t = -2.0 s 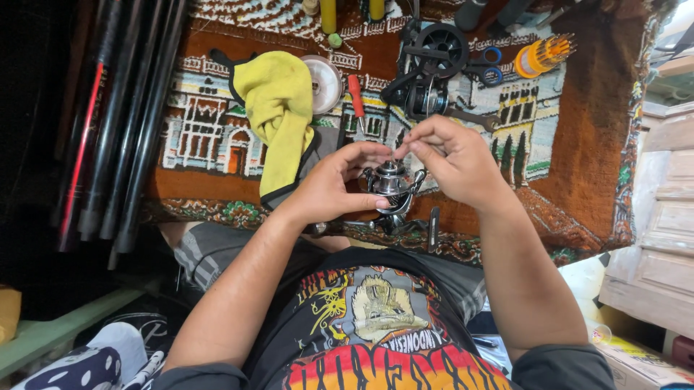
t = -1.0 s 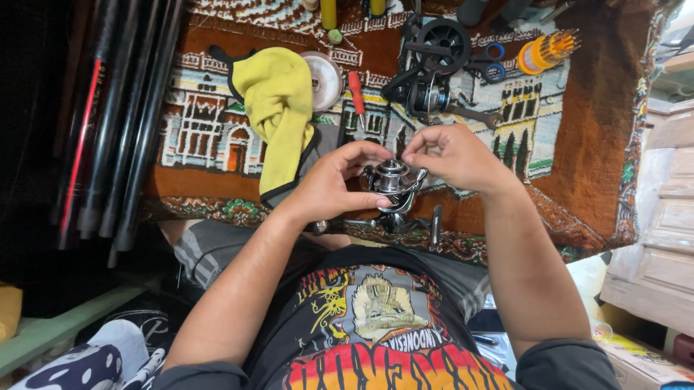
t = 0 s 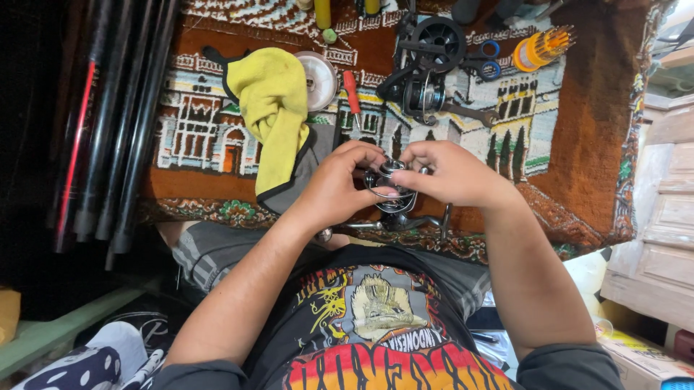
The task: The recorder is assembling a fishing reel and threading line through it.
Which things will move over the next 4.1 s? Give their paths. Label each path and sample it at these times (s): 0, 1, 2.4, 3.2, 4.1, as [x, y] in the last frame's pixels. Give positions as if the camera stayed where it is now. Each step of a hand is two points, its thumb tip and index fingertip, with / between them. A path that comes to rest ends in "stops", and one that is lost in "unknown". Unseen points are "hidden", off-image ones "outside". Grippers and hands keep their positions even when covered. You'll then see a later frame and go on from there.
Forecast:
silver spinning fishing reel: [393, 193] [397, 175] [379, 184] [390, 169] [384, 172]
left hand: [392, 195]/[382, 165] [324, 222]/[391, 154] [381, 195]/[390, 165] [375, 151]/[392, 134] [400, 176]/[389, 147]
right hand: [397, 174]/[399, 172] [420, 154]/[408, 144] [390, 165]/[388, 155] [416, 168]/[414, 164] [401, 177]/[399, 166]

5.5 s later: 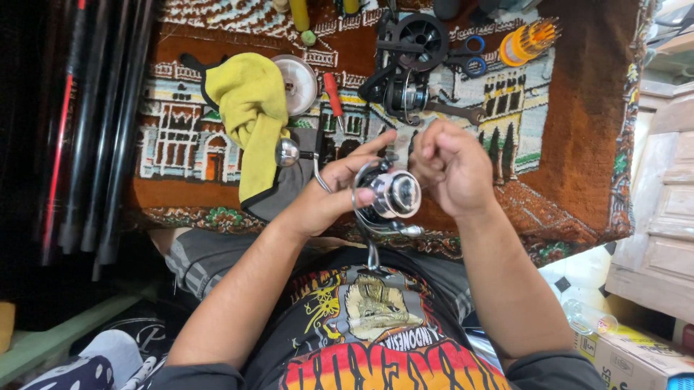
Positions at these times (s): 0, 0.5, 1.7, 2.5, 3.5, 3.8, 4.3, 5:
silver spinning fishing reel: [382, 197] [393, 197] [385, 190] [380, 169] [374, 177] stops
left hand: [375, 200]/[394, 173] [391, 213]/[404, 166] [377, 194]/[390, 162] [380, 180]/[350, 128] [363, 166]/[355, 151] [365, 166]/[357, 153] [363, 160]/[357, 154] [384, 183]/[360, 151]
right hand: [441, 135]/[432, 150] [439, 150]/[427, 171] [437, 160]/[425, 159] [421, 150]/[413, 152] [412, 162]/[406, 163] [411, 159]/[407, 159] [413, 152]/[404, 156] [415, 151]/[403, 154]

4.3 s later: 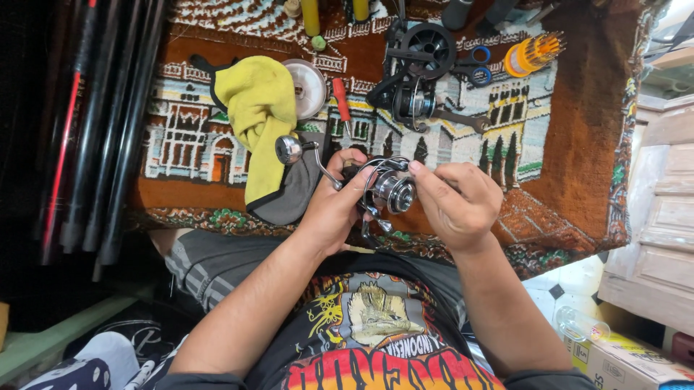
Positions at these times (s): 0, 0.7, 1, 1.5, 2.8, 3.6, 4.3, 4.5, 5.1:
left hand: [369, 168]/[362, 161] [390, 191]/[366, 159] [393, 198]/[367, 153] [391, 198]/[365, 151] [396, 204]/[361, 154] [396, 210]/[332, 116] [383, 186]/[347, 141] [382, 186]/[351, 145] [397, 201]/[333, 122]
right hand: [421, 161]/[412, 165] [422, 159]/[411, 163] [425, 166]/[418, 169] [412, 179]/[413, 181] [427, 191]/[417, 182] [417, 185]/[415, 161] [432, 192]/[408, 169] [431, 187]/[404, 170] [432, 192]/[411, 176]

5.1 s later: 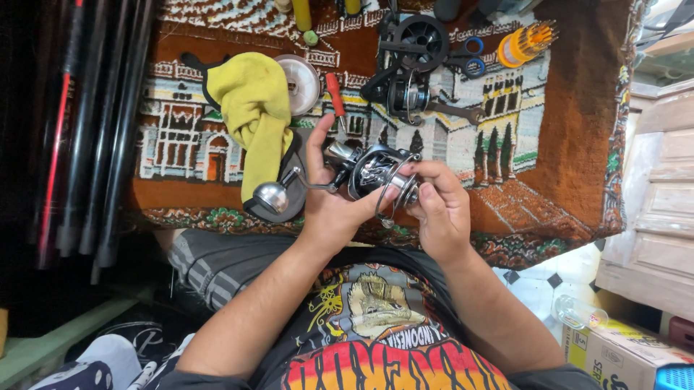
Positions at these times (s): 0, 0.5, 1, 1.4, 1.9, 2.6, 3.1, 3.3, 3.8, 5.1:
silver spinning fishing reel: [374, 174] [369, 176] [375, 182] [365, 176] [347, 160] [360, 173] [365, 178] [367, 178] [362, 178] [347, 165]
left hand: [391, 194]/[325, 116] [390, 193]/[343, 133] [396, 200]/[350, 140] [391, 192]/[341, 137] [375, 173]/[309, 134] [385, 195]/[331, 148] [384, 199]/[333, 151] [385, 200]/[335, 152] [380, 200]/[336, 150] [373, 178]/[309, 146]
right hand: [426, 184]/[405, 169] [415, 183]/[418, 177] [409, 155]/[406, 152] [405, 163]/[398, 164] [392, 195]/[385, 200] [404, 160]/[409, 167] [392, 163]/[423, 160] [395, 163]/[425, 156] [403, 160]/[399, 160] [378, 203]/[381, 207]

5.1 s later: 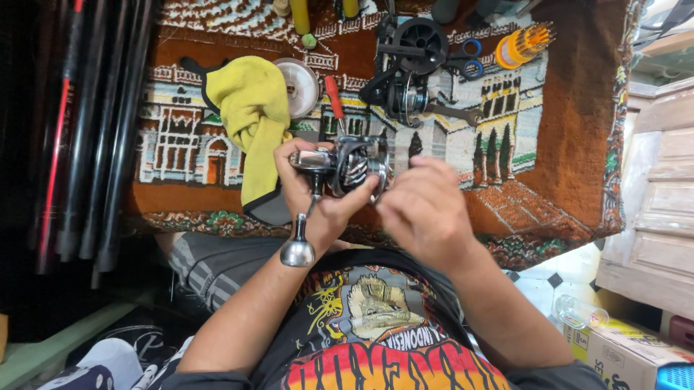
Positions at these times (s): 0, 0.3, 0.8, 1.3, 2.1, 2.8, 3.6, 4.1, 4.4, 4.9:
silver spinning fishing reel: [347, 166] [350, 177] [336, 162] [352, 179] [351, 178] [341, 165] [347, 171] [359, 184] [357, 180] [336, 164]
left hand: [373, 179]/[309, 147] [381, 199]/[323, 154] [355, 173]/[292, 145] [380, 201]/[326, 154] [375, 198]/[322, 155] [360, 175]/[296, 150] [364, 181]/[312, 156] [371, 197]/[331, 162] [362, 190]/[326, 155] [346, 168]/[292, 150]
right hand: [378, 203]/[381, 207] [402, 158]/[404, 162] [371, 198]/[372, 200] [389, 166]/[390, 177] [399, 161]/[399, 172] [372, 195]/[371, 198] [375, 169]/[399, 165] [388, 179]/[404, 177] [392, 176]/[385, 173] [371, 185]/[367, 189]

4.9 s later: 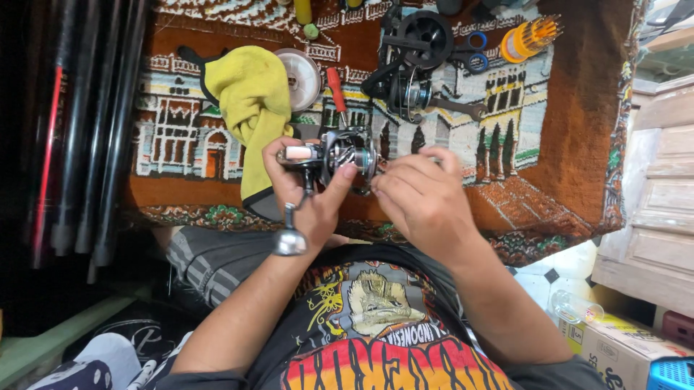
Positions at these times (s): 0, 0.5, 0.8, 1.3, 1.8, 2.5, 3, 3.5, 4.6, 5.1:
silver spinning fishing reel: [339, 158] [344, 157] [344, 160] [348, 163] [340, 159] [344, 164] [348, 164] [352, 169] [350, 169] [342, 165]
left hand: [349, 162]/[294, 143] [357, 161]/[300, 143] [361, 164]/[306, 143] [361, 168]/[312, 147] [350, 162]/[310, 142] [362, 169]/[308, 148] [364, 170]/[311, 148] [366, 181]/[315, 149] [366, 181]/[317, 155] [357, 170]/[299, 147]
right hand: [375, 180]/[370, 184] [368, 174]/[366, 178] [376, 155]/[379, 157] [389, 141]/[391, 146] [371, 177]/[368, 185] [384, 166]/[390, 163] [383, 159]/[388, 160] [382, 143]/[408, 145] [390, 152]/[392, 156] [388, 201]/[368, 156]

